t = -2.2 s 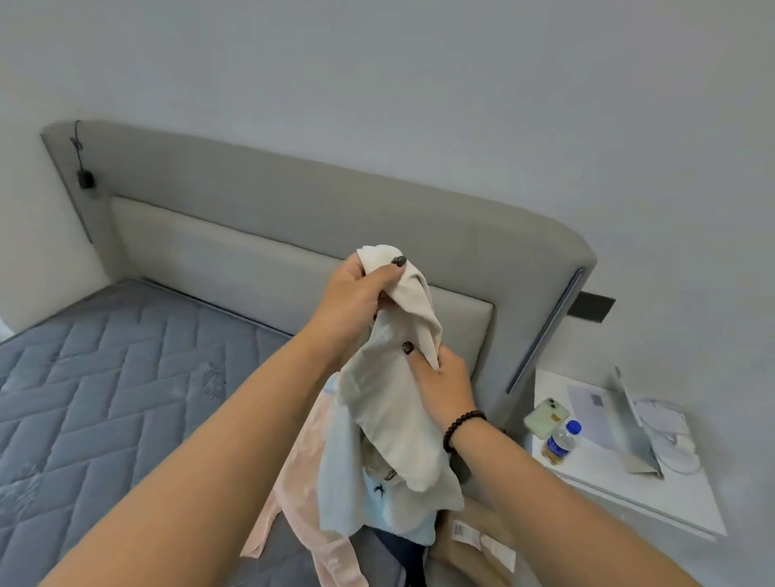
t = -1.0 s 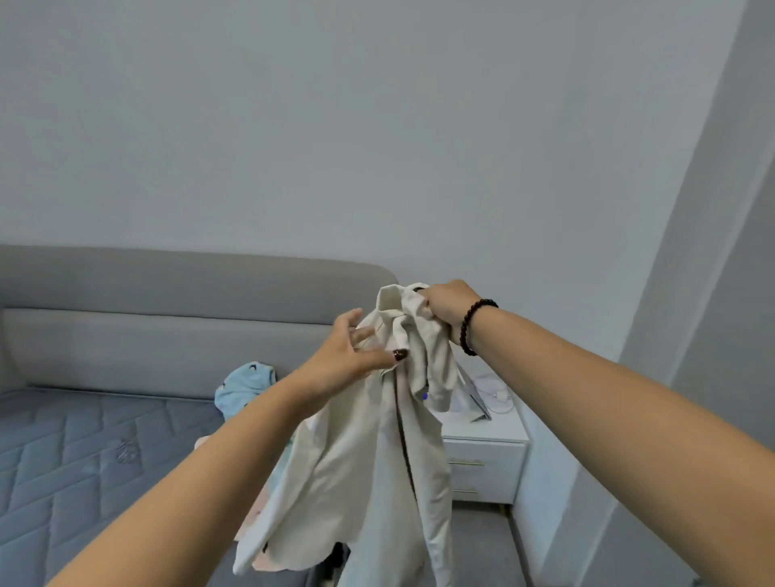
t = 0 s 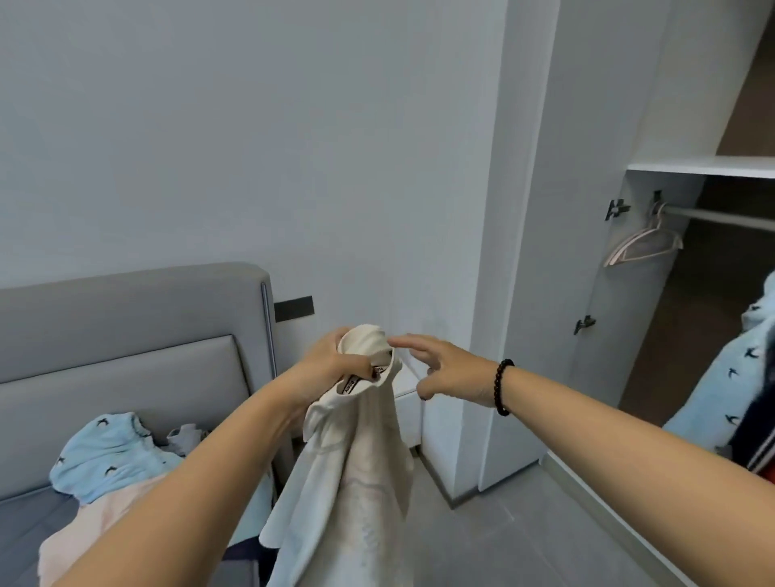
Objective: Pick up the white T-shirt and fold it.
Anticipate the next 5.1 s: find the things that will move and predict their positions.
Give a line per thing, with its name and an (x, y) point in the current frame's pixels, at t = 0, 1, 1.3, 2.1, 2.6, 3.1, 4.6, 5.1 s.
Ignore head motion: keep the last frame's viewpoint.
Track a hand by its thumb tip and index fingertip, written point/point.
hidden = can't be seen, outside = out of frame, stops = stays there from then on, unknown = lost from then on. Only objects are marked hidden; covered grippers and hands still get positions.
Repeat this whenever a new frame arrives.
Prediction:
white T-shirt: (351, 466) (510, 516) outside outside outside outside outside outside
left hand: (375, 380)/(378, 350) (404, 420)/(399, 398) (519, 540)/(512, 527) (405, 536)/(334, 529) unknown
right hand: (412, 393)/(380, 342) (491, 324)/(486, 335) (546, 343)/(536, 356) (657, 320)/(678, 338) (736, 262)/(719, 285) (361, 425)/(376, 436) outside outside

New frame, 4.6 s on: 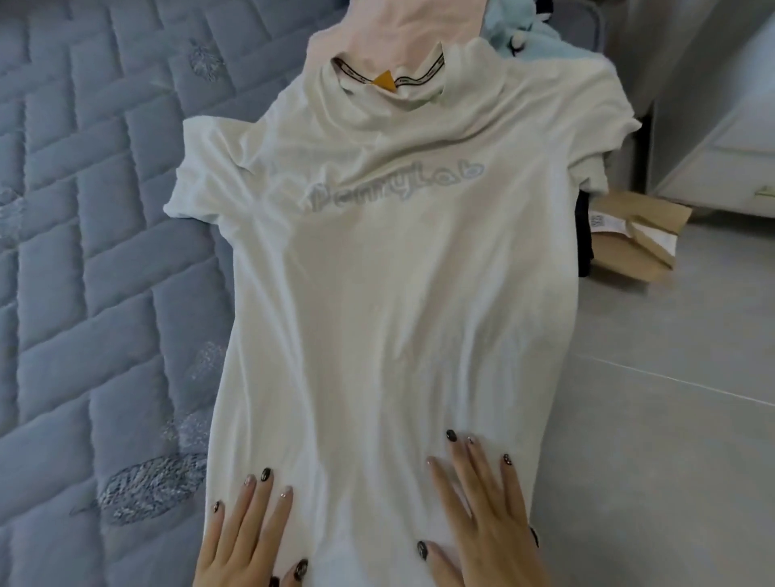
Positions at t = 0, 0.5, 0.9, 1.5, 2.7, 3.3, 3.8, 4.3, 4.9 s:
white T-shirt: (394, 321) (377, 368) (328, 413) (222, 497) (232, 570) (298, 379) (342, 319) (348, 322) (332, 324)
left hand: (305, 548)/(289, 492) outside/(294, 501) (235, 549)/(271, 504) outside outside/(241, 519) (456, 343)/(423, 285) (464, 327)/(439, 267) (463, 333)/(460, 269) (391, 243)/(415, 264)
right hand: (424, 545)/(433, 460) (425, 563)/(414, 515) outside/(426, 566) outside outside (475, 463)/(524, 428) (558, 346)/(547, 344) (569, 378)/(528, 377) (435, 347)/(437, 333)

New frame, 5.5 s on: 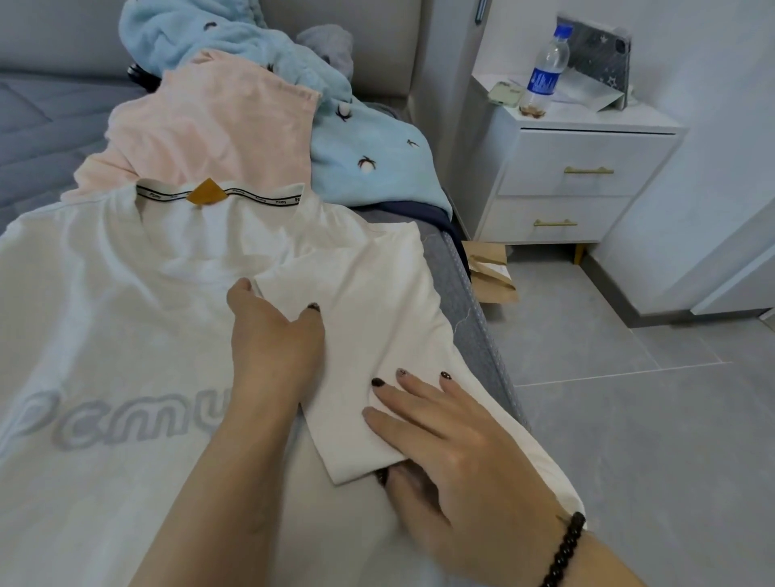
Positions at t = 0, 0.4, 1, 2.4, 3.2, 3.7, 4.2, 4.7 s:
white T-shirt: (200, 411) (180, 459) (106, 515) outside outside (85, 485) (102, 503) (196, 465)
left hand: (307, 296)/(239, 269) (292, 319)/(230, 284) outside outside outside outside outside/(13, 405) (24, 450)/(92, 400)
right hand: (393, 468)/(367, 411) (351, 501)/(351, 405) (330, 496)/(305, 418) outside outside (143, 259)/(150, 222) (182, 391)/(232, 305) (278, 276)/(291, 243)

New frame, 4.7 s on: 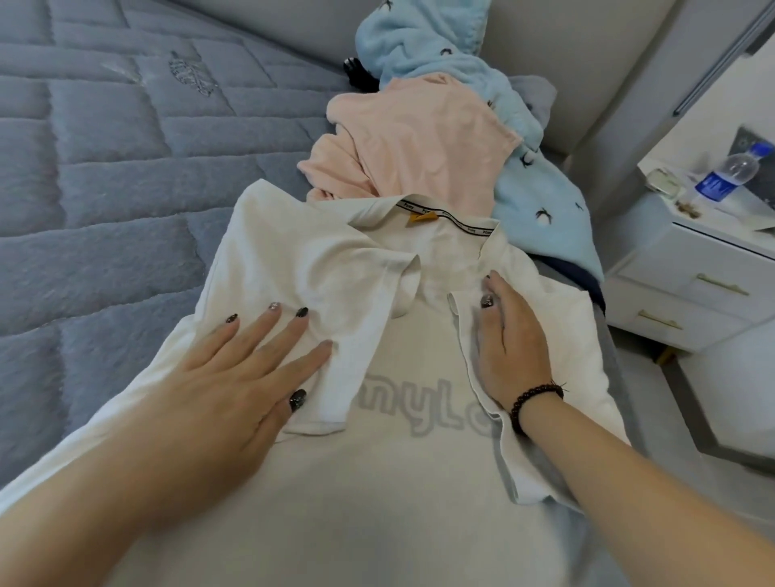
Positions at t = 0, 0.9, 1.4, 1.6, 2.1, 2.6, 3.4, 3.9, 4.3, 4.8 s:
white T-shirt: (381, 442) (381, 413) (396, 448) (412, 499) outside outside hidden hidden hidden hidden
left hand: (286, 380)/(314, 353) (350, 228)/(335, 193) (379, 236)/(344, 234) (331, 348)/(320, 316) (282, 433)/(291, 411) outside unknown
right hand: (482, 302)/(487, 273) (498, 272)/(512, 259) (519, 364)/(517, 360) (529, 370)/(522, 361) (552, 442)/(588, 455) outside unknown

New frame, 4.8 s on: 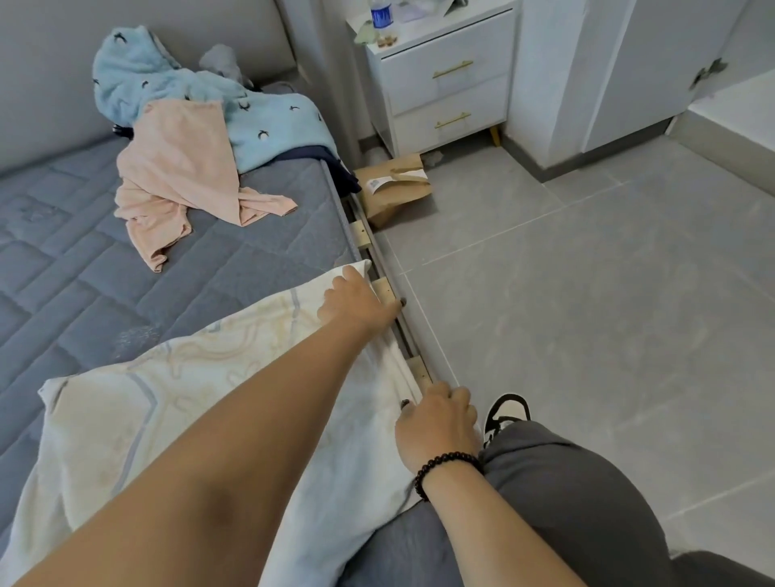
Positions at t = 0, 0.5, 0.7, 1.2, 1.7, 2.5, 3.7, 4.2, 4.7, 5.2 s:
white T-shirt: (212, 405) (192, 411) (283, 464) (214, 489) (122, 491) (235, 473) (197, 485) (186, 478) (175, 483) (203, 471)
left hand: (395, 298)/(351, 278) (352, 297)/(343, 285) (358, 278)/(355, 265) (264, 277)/(273, 278) (84, 379)/(97, 382) (113, 470)/(115, 452) (72, 535)/(86, 537) (60, 547)/(71, 544) (11, 580)/(20, 579) (76, 552)/(30, 551)
right hand: (410, 399)/(430, 389) (404, 410)/(418, 402) (433, 403)/(441, 401) (313, 436)/(315, 448) (63, 558)/(89, 517) (419, 429)/(411, 415) (103, 393)/(90, 393) (88, 368)/(100, 362) (97, 363)/(82, 371) (56, 406)/(93, 365)

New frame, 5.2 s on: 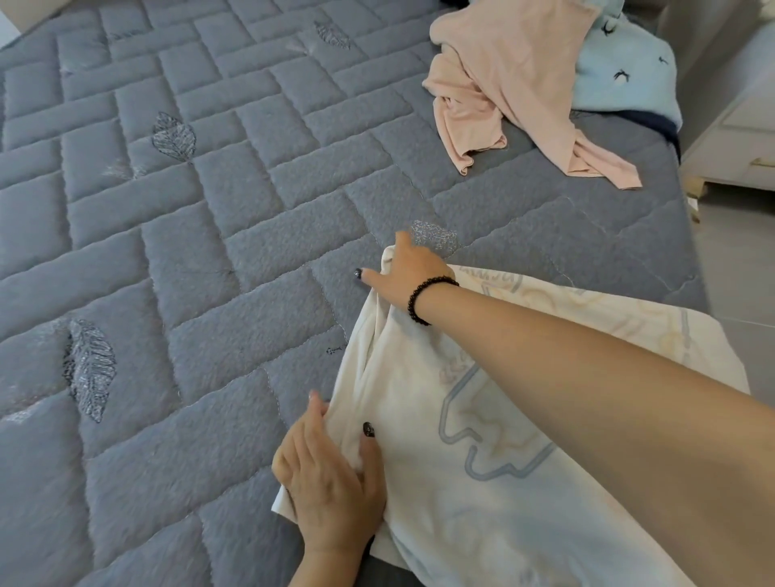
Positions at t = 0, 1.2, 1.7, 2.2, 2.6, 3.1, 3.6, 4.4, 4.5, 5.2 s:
white T-shirt: (509, 436) (558, 385) (631, 452) (587, 412) (588, 419) (611, 453) outside (622, 390) (612, 384) (627, 396)
left hand: (370, 430)/(318, 395) (301, 204)/(285, 209) (632, 431)/(605, 418) outside (475, 421)/(440, 384) (451, 443)/(439, 476) outside (548, 358)/(513, 326) (563, 392)/(526, 365) (559, 395)/(513, 344)
right hand: (365, 267)/(397, 243) (605, 124)/(599, 110) (735, 177)/(717, 180) (734, 393)/(738, 397) (616, 518)/(643, 508) outside outside (718, 389)/(747, 354) (690, 418)/(733, 403) (755, 461)/(743, 414)

